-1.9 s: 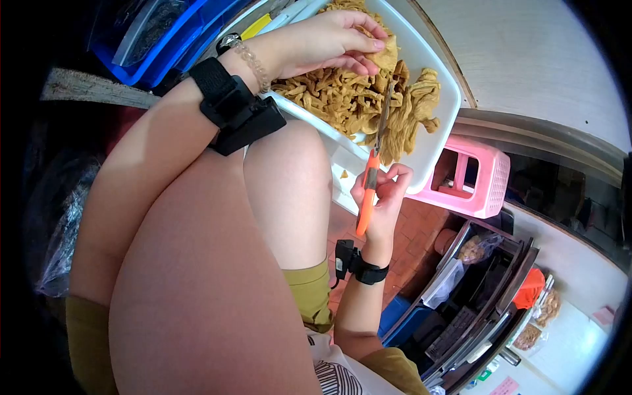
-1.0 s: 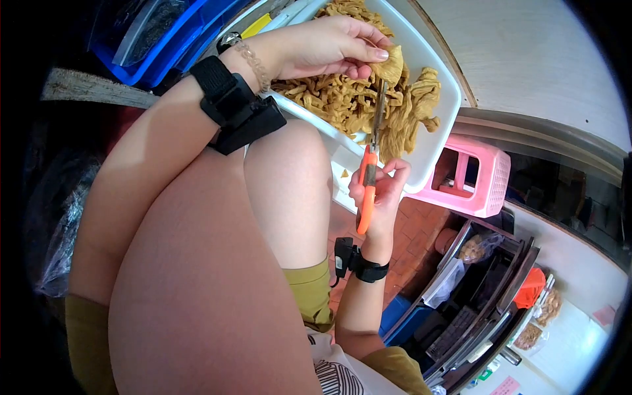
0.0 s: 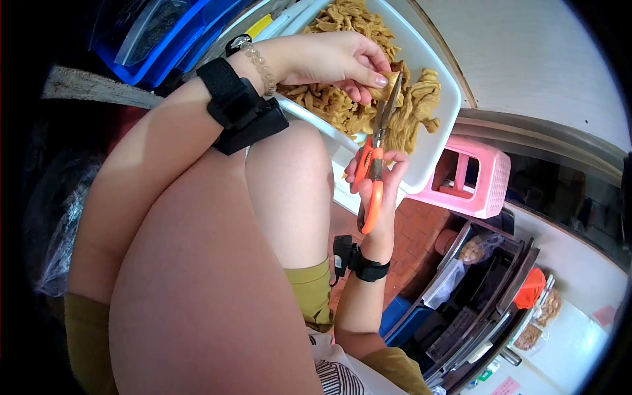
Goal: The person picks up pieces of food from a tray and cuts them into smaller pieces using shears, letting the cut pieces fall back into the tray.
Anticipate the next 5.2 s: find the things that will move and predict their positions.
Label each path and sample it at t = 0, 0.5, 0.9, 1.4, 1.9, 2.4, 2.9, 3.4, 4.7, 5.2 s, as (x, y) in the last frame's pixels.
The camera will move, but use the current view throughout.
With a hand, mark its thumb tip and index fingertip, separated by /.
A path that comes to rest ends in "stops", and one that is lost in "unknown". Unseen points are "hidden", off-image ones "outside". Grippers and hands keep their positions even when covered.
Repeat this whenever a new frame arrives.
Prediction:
orange-handled shears: (376, 153) (379, 153) (375, 154) (374, 156) (379, 159) (380, 154) (378, 153) (375, 154) (366, 163) (368, 166)
small tan piece of food: (385, 85) (389, 72) (386, 67) (380, 81) (398, 79) (394, 90) (395, 81) (392, 82) (381, 65) (382, 65)
left hand: (391, 82)/(389, 76) (389, 62)/(383, 59) (392, 75)/(388, 59) (381, 90)/(381, 73) (394, 85)/(387, 87) (390, 97)/(371, 105) (392, 89)/(381, 94) (401, 72)/(391, 76) (380, 55)/(384, 59) (383, 57)/(388, 56)
right hand: (352, 173)/(380, 154) (351, 175)/(385, 159) (347, 173)/(385, 162) (343, 175)/(384, 162) (351, 173)/(391, 172) (350, 168)/(386, 157) (349, 167)/(386, 164) (347, 166)/(386, 168) (343, 178)/(382, 174) (337, 182)/(381, 173)

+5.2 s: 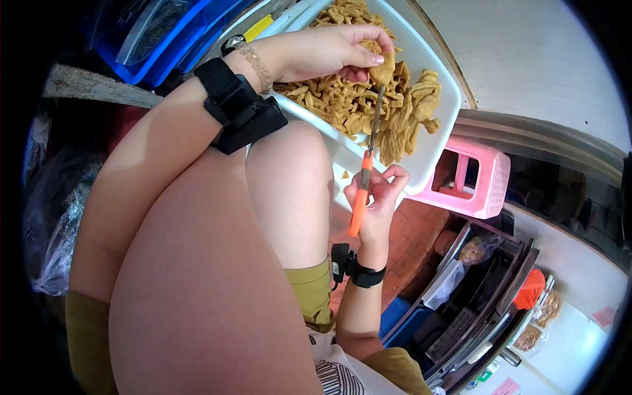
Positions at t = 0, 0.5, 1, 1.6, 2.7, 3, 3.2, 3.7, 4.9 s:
orange-handled shears: (367, 166) (364, 166) (374, 147) (381, 147) (380, 157) (378, 157) (377, 157) (387, 156) (377, 167)
small tan piece of food: (382, 65) (383, 61) (394, 73) (396, 79) (391, 103) (391, 100) (388, 96) (386, 73) (393, 63)
left hand: (383, 58)/(389, 56) (386, 54)/(390, 52) (399, 74)/(401, 63) (390, 83)/(381, 65) (385, 109)/(385, 83) (385, 107)/(388, 78) (387, 99)/(384, 76) (388, 79)/(389, 69) (382, 55)/(370, 32)
right hand: (337, 182)/(380, 173) (334, 185)/(377, 171) (345, 164)/(379, 154) (360, 154)/(385, 149) (353, 170)/(385, 165) (352, 169)/(383, 166) (352, 167)/(385, 168) (364, 167)/(398, 170) (358, 191)/(384, 170)

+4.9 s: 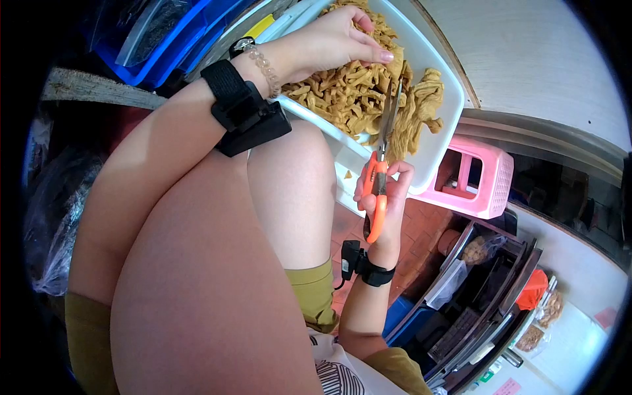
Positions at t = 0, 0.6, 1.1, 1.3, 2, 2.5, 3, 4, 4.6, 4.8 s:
orange-handled shears: (379, 167) (382, 155) (380, 159) (376, 159) (366, 155) (408, 169) (417, 165) (413, 188) (424, 177) (426, 179)
small tan piece of food: (395, 62) (392, 83) (390, 81) (389, 81) (370, 91) hidden hidden hidden hidden hidden
long tan piece of food: (429, 96) (429, 96) (429, 96) (429, 96) (429, 96) (429, 96) (429, 96) (361, 88) outside outside
left hand: (384, 54)/(372, 30) (386, 78)/(374, 50) (388, 78)/(372, 50) (384, 82)/(370, 51) (371, 98)/(370, 69) (382, 72)/(373, 73) (347, 101)/(338, 99) (397, 74)/(459, 95) unknown
right hand: (360, 192)/(386, 170) (356, 172)/(388, 157) (353, 172)/(391, 167) (352, 173)/(389, 170) (352, 171)/(379, 168) (392, 188)/(425, 186) (405, 176)/(436, 175) (400, 217)/(434, 196) (402, 197)/(437, 190) (397, 197)/(440, 189)

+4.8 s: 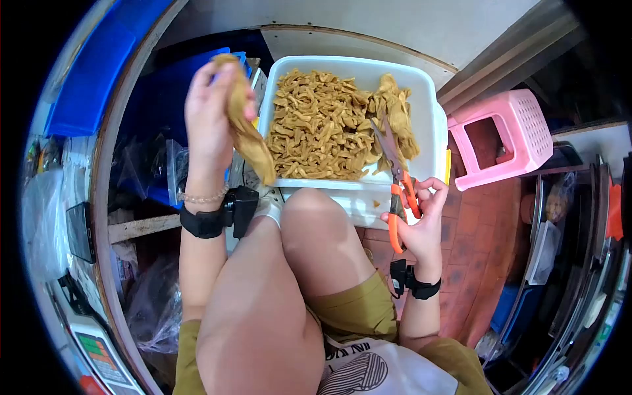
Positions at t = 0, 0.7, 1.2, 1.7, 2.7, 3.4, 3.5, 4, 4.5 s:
orange-handled shears: (399, 184) (369, 191) (369, 195) (359, 186) (363, 184) (362, 184) (366, 186) (364, 191) (354, 184)
long tan piece of food: (242, 118) (314, 140) (319, 150) (319, 137) (320, 146) (321, 137) stops
left hand: (230, 63)/(236, 64) (338, 139)/(331, 140) (342, 154)/(337, 146) (335, 141)/(325, 136) (336, 149)/(330, 144) (329, 136)/(326, 133) (330, 139)/(326, 136) (329, 138)/(327, 137) (334, 145)/(331, 141)
right hand: (379, 211)/(420, 184) (352, 223)/(388, 187) (354, 224)/(384, 187) (345, 204)/(377, 187) (350, 195)/(375, 179) (349, 200)/(380, 186) (354, 200)/(384, 185) (348, 212)/(380, 188) (337, 203)/(369, 181)

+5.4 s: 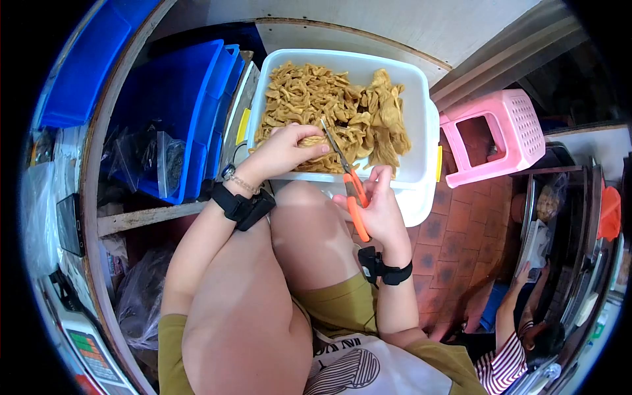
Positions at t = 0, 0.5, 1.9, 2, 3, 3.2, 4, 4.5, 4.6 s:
orange-handled shears: (351, 179) (354, 180) (339, 181) (338, 181) (343, 183) (339, 183) (342, 182) (332, 173) (334, 175)
long tan piece of food: (311, 143) (307, 129) (303, 123) (302, 123) (305, 131) (307, 141) (299, 123) (296, 126) (295, 126)
left hand: (329, 146)/(321, 143) (319, 131)/(313, 131) (317, 124)/(316, 125) (318, 123)/(317, 123) (319, 133)/(319, 133) (314, 148)/(316, 148) (311, 123)/(309, 119) stops
right hand: (338, 195)/(373, 178) (343, 196)/(378, 182) (323, 197)/(359, 183) (322, 198)/(359, 183) (330, 198)/(365, 183) (324, 197)/(358, 181) (328, 204)/(360, 181) (316, 191)/(350, 172) (319, 191)/(355, 173)

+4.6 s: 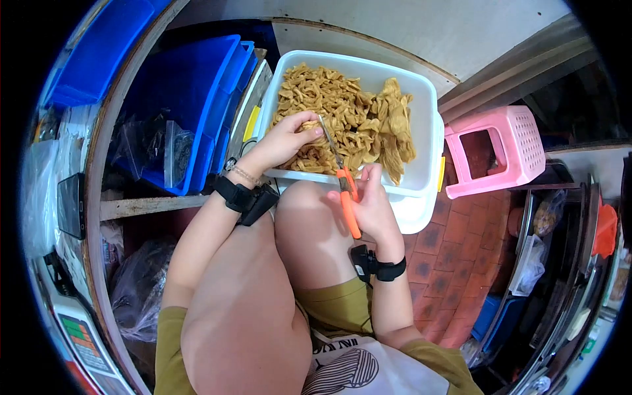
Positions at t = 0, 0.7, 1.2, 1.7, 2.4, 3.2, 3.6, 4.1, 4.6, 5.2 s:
long tan piece of food: (308, 126) (313, 139) (309, 129) (315, 145) (307, 117) (312, 126) (307, 126) (303, 118) (312, 136) (314, 138)
left hand: (323, 127)/(321, 123) (327, 144)/(327, 143) (322, 133)/(321, 127) (329, 150)/(328, 152) (313, 117)/(309, 108) (316, 127)/(315, 118) (315, 127)/(315, 121) (310, 118)/(314, 117) (322, 139)/(327, 137) (323, 138)/(326, 133)

